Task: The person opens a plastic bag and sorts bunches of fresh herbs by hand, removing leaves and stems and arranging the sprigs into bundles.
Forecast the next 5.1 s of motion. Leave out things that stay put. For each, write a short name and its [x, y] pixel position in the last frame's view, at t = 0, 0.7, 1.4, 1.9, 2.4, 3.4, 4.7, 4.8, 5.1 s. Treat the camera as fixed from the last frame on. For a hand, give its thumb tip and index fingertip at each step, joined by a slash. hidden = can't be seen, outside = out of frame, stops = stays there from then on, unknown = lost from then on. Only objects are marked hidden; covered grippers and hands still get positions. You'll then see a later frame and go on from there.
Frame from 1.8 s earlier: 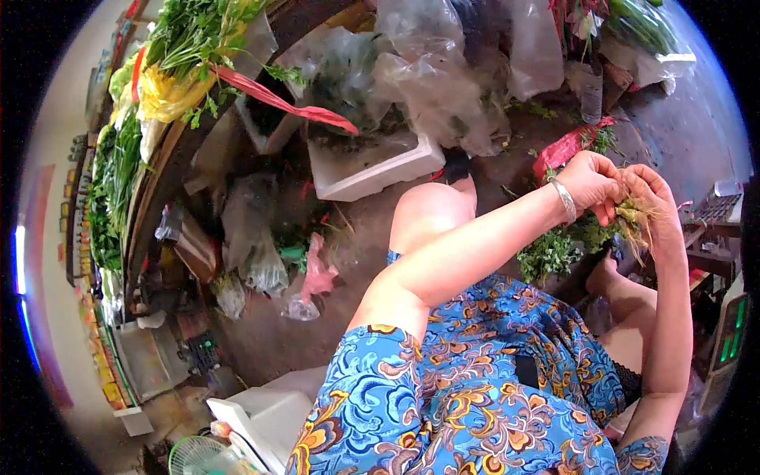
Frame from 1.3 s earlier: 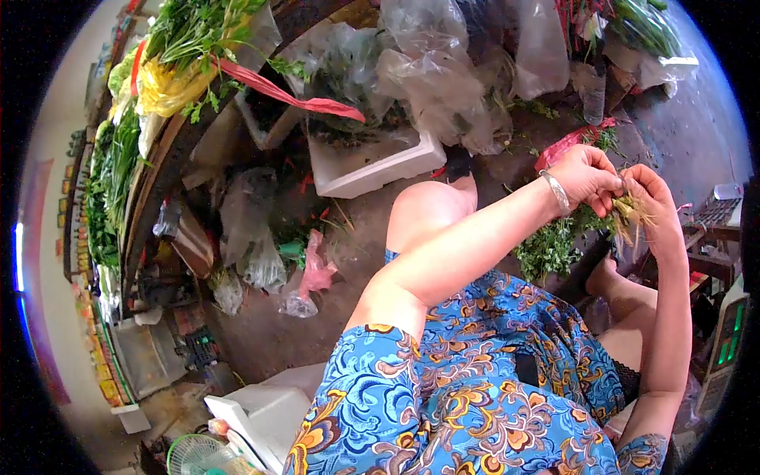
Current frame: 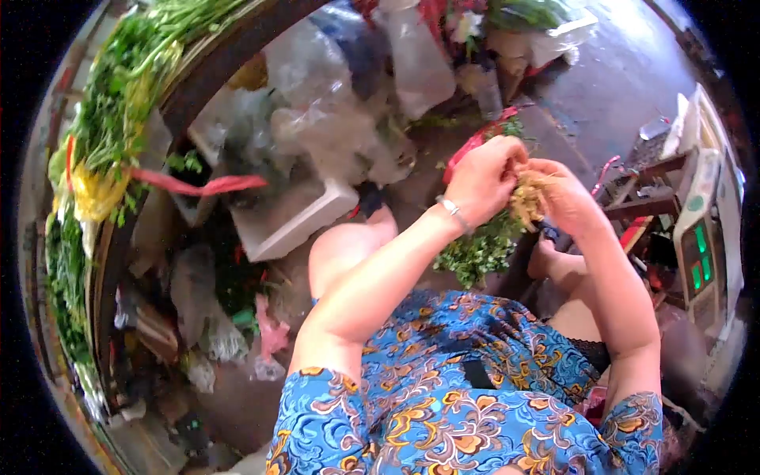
cilantro bunch tied with red string: [517, 211] [689, 241] [692, 254] [641, 225] [600, 146] [472, 88] [526, 108] [523, 108] [527, 94]
left hand: [518, 173]/[519, 160] [526, 180]/[524, 159] [525, 181]/[527, 162] [514, 193]/[521, 177] [486, 151]/[509, 171] [457, 147]/[456, 140] [456, 112]/[470, 110] [454, 111]/[469, 109] [452, 97]/[475, 97]
right hand: [523, 170]/[514, 174] [533, 176]/[526, 181] [536, 174]/[529, 180] [533, 175]/[527, 181] [513, 199]/[505, 189] [489, 136]/[474, 139] [483, 165]/[488, 166] [483, 163]/[490, 161] [511, 142]/[511, 145]

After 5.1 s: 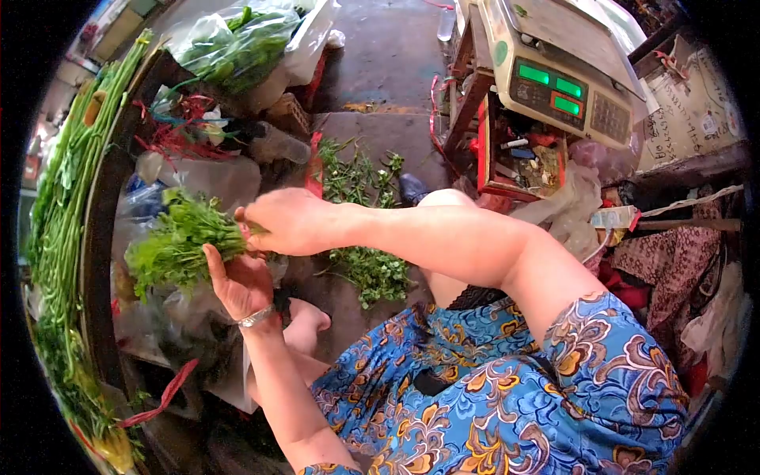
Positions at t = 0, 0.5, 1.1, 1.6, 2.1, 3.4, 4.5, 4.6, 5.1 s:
cilantro bunch tied with red string: [196, 241] [208, 146] [452, 166] [480, 143] [450, 126] [445, 123] stops
large handful of loose cilantro: [373, 271] [373, 271] [373, 271] [373, 271] [373, 271] [373, 271] [354, 253] [348, 239] [343, 272]
left hand: [206, 245]/[225, 217] [229, 250]/[244, 221] [265, 240]/[279, 221] [291, 224]/[306, 212] [292, 225]/[304, 216] [236, 266]/[242, 254] [245, 272]/[252, 261] [242, 274]/[250, 261] [233, 280]/[241, 266]
right hand: [250, 241]/[264, 231] [245, 173]/[259, 170] [472, 194]/[478, 188] [472, 162]/[485, 162] [456, 165]/[468, 150] [353, 229]/[339, 224] [365, 234]/[360, 211] [361, 220]/[358, 209] [352, 277]/[335, 262]

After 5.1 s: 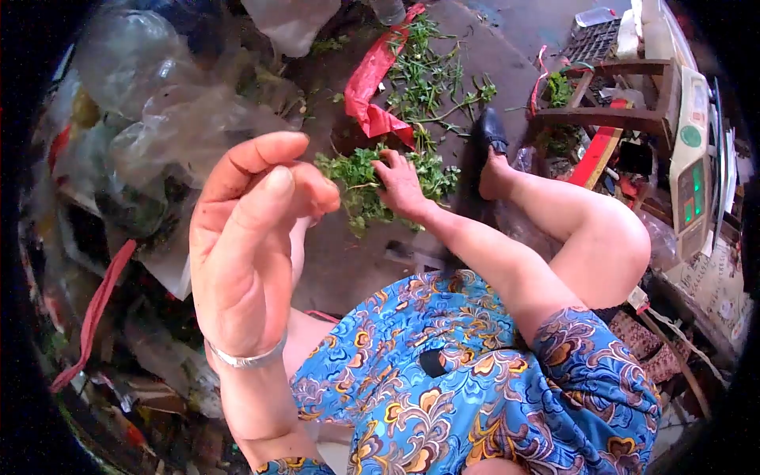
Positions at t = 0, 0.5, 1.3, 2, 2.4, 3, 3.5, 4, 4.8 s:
large handful of loose cilantro: [386, 184] [390, 180] [408, 183] [466, 188] [434, 107] [510, 134] [465, 155] [295, 161] [412, 192]
small bunch of cilantro sprigs: hidden hidden hidden hidden hidden hidden [559, 109] [569, 81] [527, 148]
left hand: [274, 175]/[301, 138] [319, 145]/[326, 128] [326, 143]/[347, 115] [279, 194]/[241, 28] [469, 127]/[429, 57] [528, 87]/[535, 67] [477, 120]/[486, 74] [267, 93]/[275, 75] [466, 144]/[451, 90]
right hand: [382, 190]/[373, 162] [384, 178]/[372, 158] [410, 176]/[420, 153] [514, 210]/[467, 99] [465, 149]/[481, 66] [638, 104]/[625, 81] [595, 68]/[575, 49] [669, 42]/[661, 29] [538, 86]/[532, 70]

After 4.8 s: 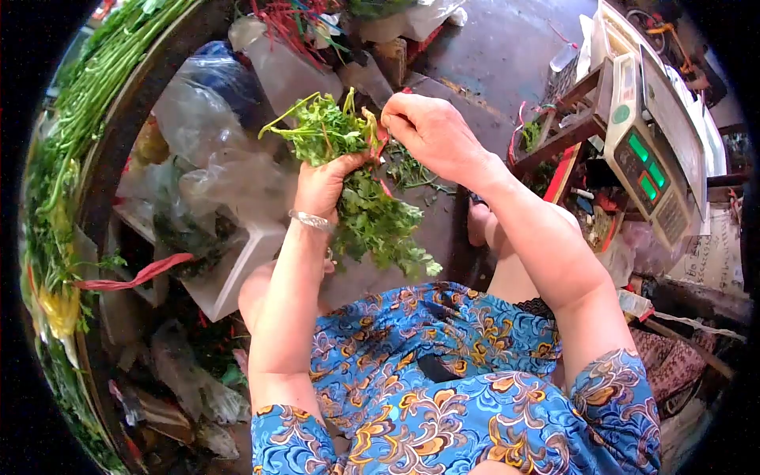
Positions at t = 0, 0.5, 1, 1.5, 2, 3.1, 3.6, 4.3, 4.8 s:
small bunch of cilantro sprigs: [401, 152] [411, 157] [420, 158] [497, 108] [421, 126] [418, 156] [432, 156] [461, 126] [436, 138]
left hand: [368, 156]/[364, 136] [366, 159]/[364, 138] [374, 163]/[372, 146] [368, 173]/[376, 147] [365, 166]/[367, 143] [362, 163]/[360, 136] stops
right hand: [393, 120]/[393, 115] [387, 127]/[387, 130] [378, 131]/[372, 126] [416, 79]/[420, 68] [415, 74]/[410, 76] [375, 122]/[374, 128] [392, 129]/[393, 135] [404, 121]/[406, 118] [395, 122]/[399, 114]

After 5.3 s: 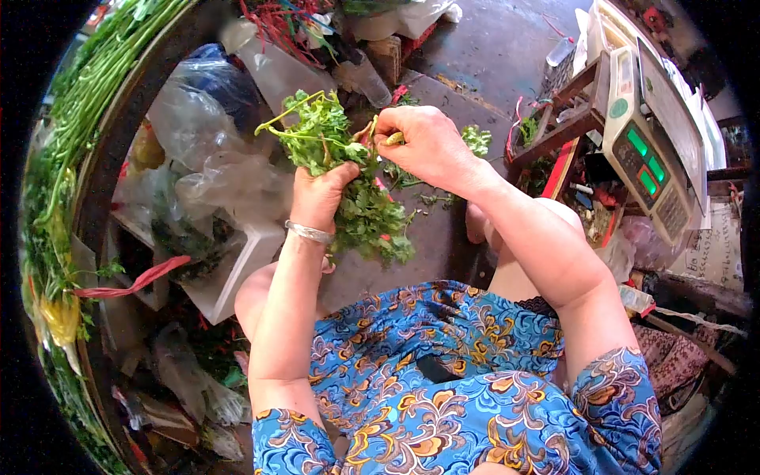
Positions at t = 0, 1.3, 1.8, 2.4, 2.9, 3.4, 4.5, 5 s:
large handful of loose cilantro: [344, 178] [354, 176] [358, 180] [356, 183] [345, 189] [352, 183] [352, 189] [365, 184]
small bunch of cilantro sprigs: [457, 142] [452, 150] [430, 160] [447, 169] [465, 155] [430, 156] [444, 163] [449, 132]
left hand: [352, 168]/[350, 145] [366, 168]/[360, 146] [369, 175]/[366, 150] [366, 176]/[365, 153] [350, 176]/[348, 150] [357, 173]/[355, 150] [354, 173]/[355, 142] [388, 190]/[385, 166]
right hand: [382, 141]/[388, 133] [377, 140]/[374, 123] [398, 139]/[379, 130] [403, 143]/[380, 133] [420, 119]/[411, 119] [389, 140]/[393, 136] [389, 125]/[382, 108] [415, 76]/[416, 90]

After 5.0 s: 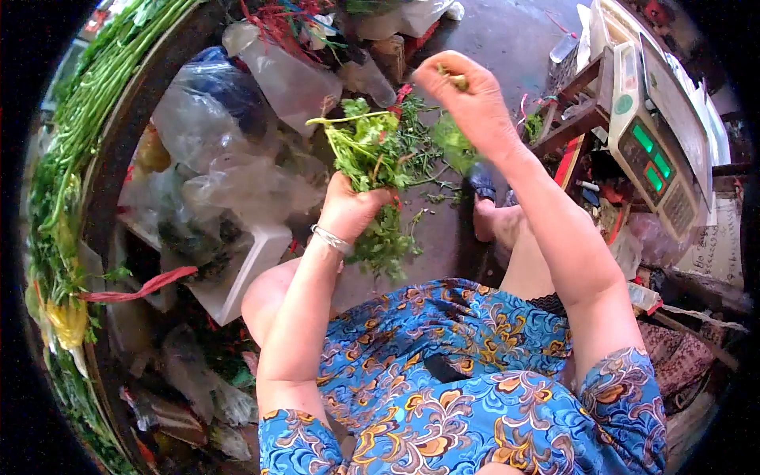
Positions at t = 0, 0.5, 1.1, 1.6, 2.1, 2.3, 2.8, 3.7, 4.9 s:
large handful of loose cilantro: [372, 184] [379, 189] [370, 214] [349, 175] [358, 188] [365, 185] [367, 186] [331, 169] [277, 193]
small bunch of cilantro sprigs: [455, 131] [451, 136] [465, 111] [421, 152] [459, 121] [442, 165] [431, 186] [428, 152] [414, 141]
left hand: [395, 190]/[391, 166] [403, 194]/[396, 171] [392, 219]/[396, 178] [362, 158]/[362, 140] [367, 168]/[366, 153] [375, 170]/[370, 149] [378, 172]/[376, 144] [352, 178]/[357, 154] [257, 210]/[265, 166]
right hand: [419, 75]/[421, 89] [416, 86]/[414, 90] [496, 40]/[488, 47] [401, 112]/[401, 114] [429, 103]/[426, 88] [391, 130]/[389, 126] [383, 143]/[380, 137] [425, 88]/[423, 93] [451, 81]/[448, 83]

